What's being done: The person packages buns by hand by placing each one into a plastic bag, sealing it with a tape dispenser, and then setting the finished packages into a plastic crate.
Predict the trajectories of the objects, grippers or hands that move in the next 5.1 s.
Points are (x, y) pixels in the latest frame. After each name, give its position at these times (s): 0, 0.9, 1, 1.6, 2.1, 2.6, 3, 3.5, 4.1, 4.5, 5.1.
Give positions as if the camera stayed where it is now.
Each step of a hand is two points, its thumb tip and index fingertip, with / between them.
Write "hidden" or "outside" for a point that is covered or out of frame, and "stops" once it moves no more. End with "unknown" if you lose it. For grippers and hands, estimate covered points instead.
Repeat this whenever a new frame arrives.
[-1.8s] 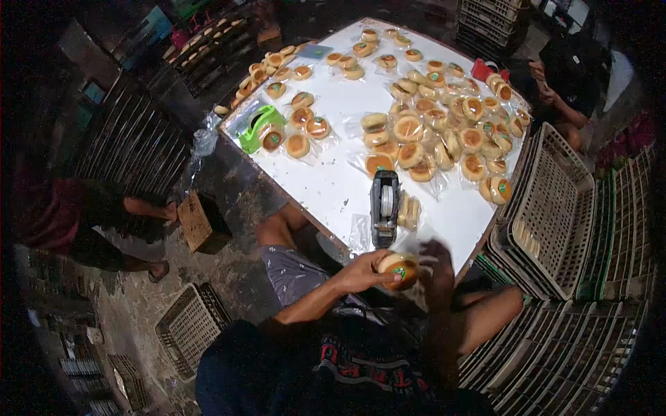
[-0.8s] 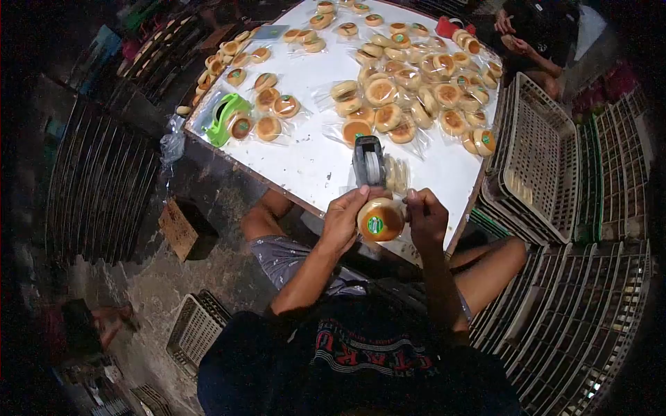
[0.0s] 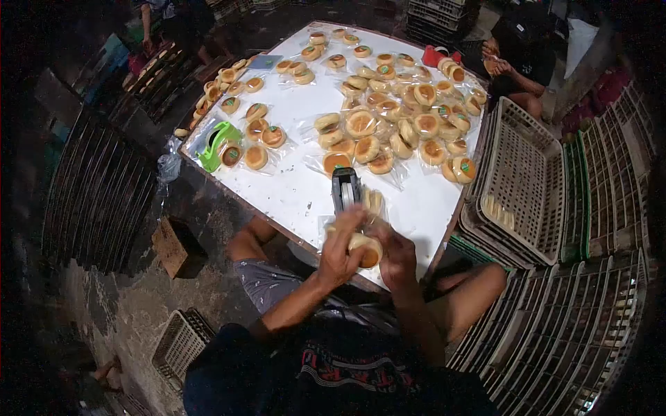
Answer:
bagged bun with green sticker: (364, 251) (341, 269) (343, 267) (340, 240) (319, 236) (351, 238) (400, 191) (390, 202) stops
bagged bun with green sticker: (336, 163) (336, 163) (336, 163) (336, 163) (336, 163) (336, 163) (336, 163) (368, 221) (364, 284) (341, 251) (356, 249)
left hand: (371, 239)/(365, 219) (341, 243)/(341, 247) (337, 242)/(335, 245) (333, 232)/(320, 213) (306, 226)/(315, 222) (355, 254)/(357, 230) (323, 161)/(311, 160) (365, 229)/(365, 197) (330, 245)/(355, 240) (330, 227)/(340, 226) (357, 231)/(348, 211)
right hand: (383, 234)/(372, 223) (348, 247)/(357, 253) (349, 249)/(356, 260) (332, 251)/(338, 237) (342, 230)/(350, 231) (356, 246)/(373, 242) (399, 202)/(415, 191) (362, 236)/(385, 205) (358, 242)/(364, 243) (360, 228)/(363, 229) (370, 234)/(363, 217)

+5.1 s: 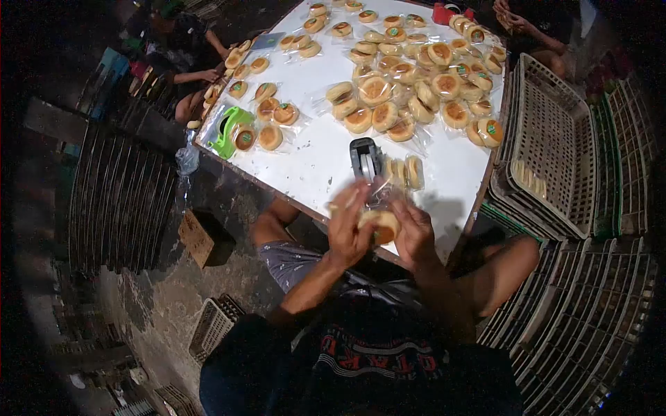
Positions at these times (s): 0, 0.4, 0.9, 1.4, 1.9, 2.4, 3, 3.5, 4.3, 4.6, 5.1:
bagged bun with green sticker: (379, 227) (386, 227) (380, 239) (368, 246) (352, 217) (356, 215) (439, 161) (425, 170) stops
bagged bun with green sticker: (384, 115) (384, 115) (384, 115) (384, 115) (384, 115) (384, 115) (384, 115) (403, 202) (370, 234) (363, 222) (379, 236)
left hand: (376, 209)/(365, 188) (408, 227)/(395, 197) (381, 228)/(379, 229) (353, 222)/(353, 226) (338, 211)/(346, 202) (361, 230)/(361, 206) (394, 134)/(377, 115) (366, 162)/(380, 166) (368, 221)/(377, 215) (334, 193)/(354, 190) (389, 233)/(385, 216)
right hand: (391, 211)/(382, 192) (410, 206)/(393, 191) (391, 213)/(392, 209) (363, 233)/(366, 227) (371, 194)/(378, 193) (372, 224)/(383, 224) (437, 171)/(457, 158) (393, 220)/(406, 178) (383, 209)/(389, 195) (386, 197)/(390, 190) (389, 213)/(390, 191)

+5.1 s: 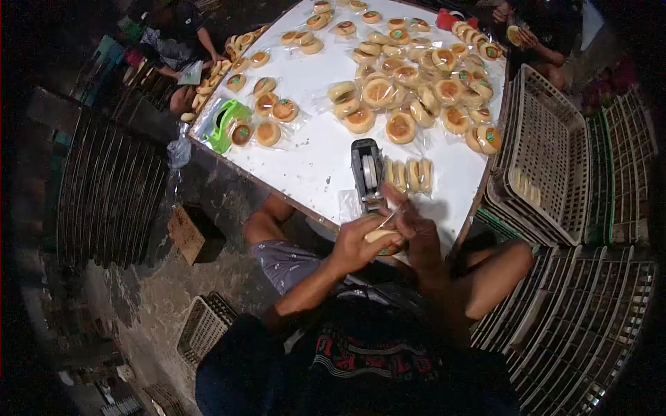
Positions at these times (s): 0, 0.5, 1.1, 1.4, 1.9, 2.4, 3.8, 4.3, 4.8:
bagged bun with green sticker: (383, 238) (385, 249) (372, 225) (352, 219) (355, 219) (409, 184) (441, 176) stops
bagged bun with green sticker: (401, 128) (401, 128) (401, 128) (401, 128) (401, 128) (401, 128) (376, 227) (373, 238) (386, 249)
left hand: (394, 236)/(390, 219) (390, 219)/(388, 221) (365, 217)/(362, 201) (339, 210)/(348, 202) (361, 231)/(362, 203) (358, 184)/(375, 187) (364, 197)/(374, 197) (378, 222)/(374, 220) (386, 219)/(387, 221)
right hand: (396, 216)/(396, 194) (399, 230)/(401, 223) (365, 237)/(380, 210) (367, 197)/(375, 203) (365, 230)/(374, 231) (415, 190)/(427, 175) (391, 203)/(405, 186) (392, 202)/(389, 185) (399, 221)/(401, 219)

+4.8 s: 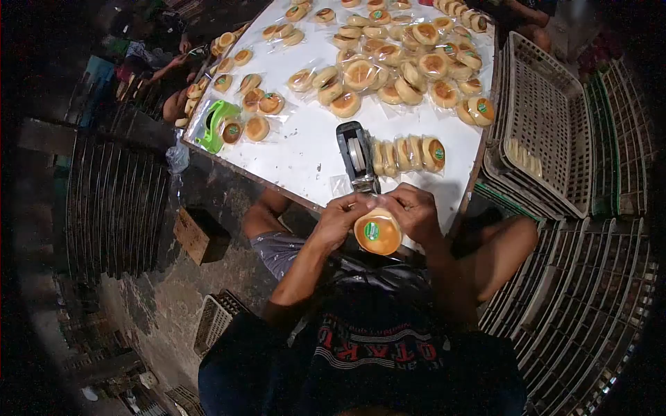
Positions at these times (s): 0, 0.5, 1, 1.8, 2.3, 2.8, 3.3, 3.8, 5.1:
bagged bun with green sticker: (378, 232) (356, 195) (327, 201) (411, 146) (448, 150) stops
bagged bun with green sticker: (346, 103) (346, 103) (346, 103) (346, 103) (347, 103) (384, 208) (365, 209) (355, 212) (365, 225)
left hand: (371, 200)/(373, 203) (351, 195)/(352, 181) (318, 201)/(324, 183) (320, 146)/(333, 146) (331, 102)/(332, 104) (369, 214)/(369, 194) (363, 204)/(370, 187) (330, 180)/(347, 177) (362, 197)/(362, 201)
right hand: (383, 202)/(386, 200) (357, 208)/(364, 189) (363, 200)/(372, 201) (416, 155)/(434, 142) (420, 164)/(434, 154) (396, 180)/(399, 169) (379, 191)/(383, 183) (365, 195)/(389, 162) (373, 206)/(382, 212)

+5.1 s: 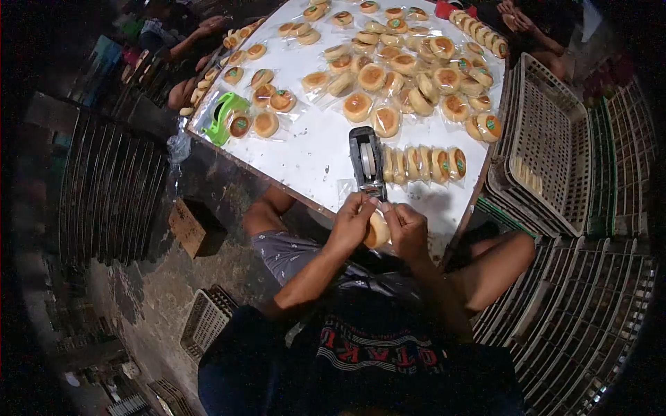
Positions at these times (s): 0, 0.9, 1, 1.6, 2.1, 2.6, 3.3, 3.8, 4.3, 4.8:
bagged bun with green sticker: (375, 230) (339, 205) (346, 207) (403, 188) (472, 163) stops
bagged bun with green sticker: (385, 121) (385, 121) (385, 121) (385, 121) (398, 129) (388, 209) (365, 224) (377, 214) (384, 230) (375, 233)
left hand: (375, 203)/(375, 206) (338, 206)/(339, 190) (349, 213)/(348, 189) (370, 172)/(384, 173) (395, 130)/(382, 118) (391, 219)/(384, 193) (363, 195)/(372, 193) (365, 185)/(376, 178) (396, 213)/(389, 209) (377, 203)/(377, 207)
right hand: (384, 212)/(392, 218) (377, 203)/(385, 201) (387, 205)/(396, 204) (415, 192)/(425, 168) (448, 168)/(477, 158) (392, 204)/(395, 181) (395, 186)/(391, 182) (379, 204)/(388, 181) (400, 207)/(402, 196) (392, 200)/(398, 210)

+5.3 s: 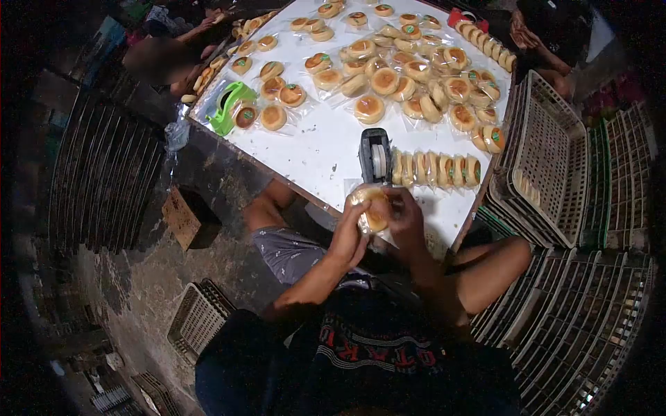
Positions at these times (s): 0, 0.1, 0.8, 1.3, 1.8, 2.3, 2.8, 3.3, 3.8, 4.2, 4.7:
bagged bun with green sticker: (432, 168) (432, 168) (432, 168) (432, 168) (467, 153) (509, 135) (527, 171) (538, 197) stops
bagged bun with green sticker: (445, 171) (445, 171) (445, 171) (445, 171) (445, 171) (521, 149) (536, 181) (545, 203) stops
bagged bun with green sticker: (459, 171) (459, 171) (459, 171) (459, 171) (459, 171) (535, 156) (551, 209) stops
bagged bun with green sticker: (472, 171) (472, 171) (472, 171) (472, 171) (472, 171) (547, 162) (557, 214) stops
bagged bun with green sticker: (371, 208) (366, 206) (383, 211) (485, 153) (484, 168) (553, 165) (562, 220) stops
bagged bun with green sticker: (493, 138) (493, 138) (493, 138) (493, 138) (493, 138) (493, 138) (493, 138) (488, 115) (437, 202) (401, 242) (396, 234)
left hand: (363, 201)/(371, 193) (357, 197)/(367, 190) (388, 228)/(389, 199) (411, 195)/(413, 189) (460, 152)/(439, 153) (525, 140)/(518, 134) (564, 203)/(558, 195) (436, 227)/(436, 221) (431, 183)/(440, 190) (416, 237)/(413, 221) (413, 238)/(417, 224)
right hand: (383, 201)/(386, 194) (382, 183)/(386, 185) (391, 221)/(404, 222) (484, 163)/(509, 154) (470, 174)/(500, 160) (531, 166)/(563, 161) (558, 219)/(567, 215) (486, 127)/(499, 113) (446, 211)/(467, 170) (410, 213)/(418, 202) (419, 204)/(422, 187)

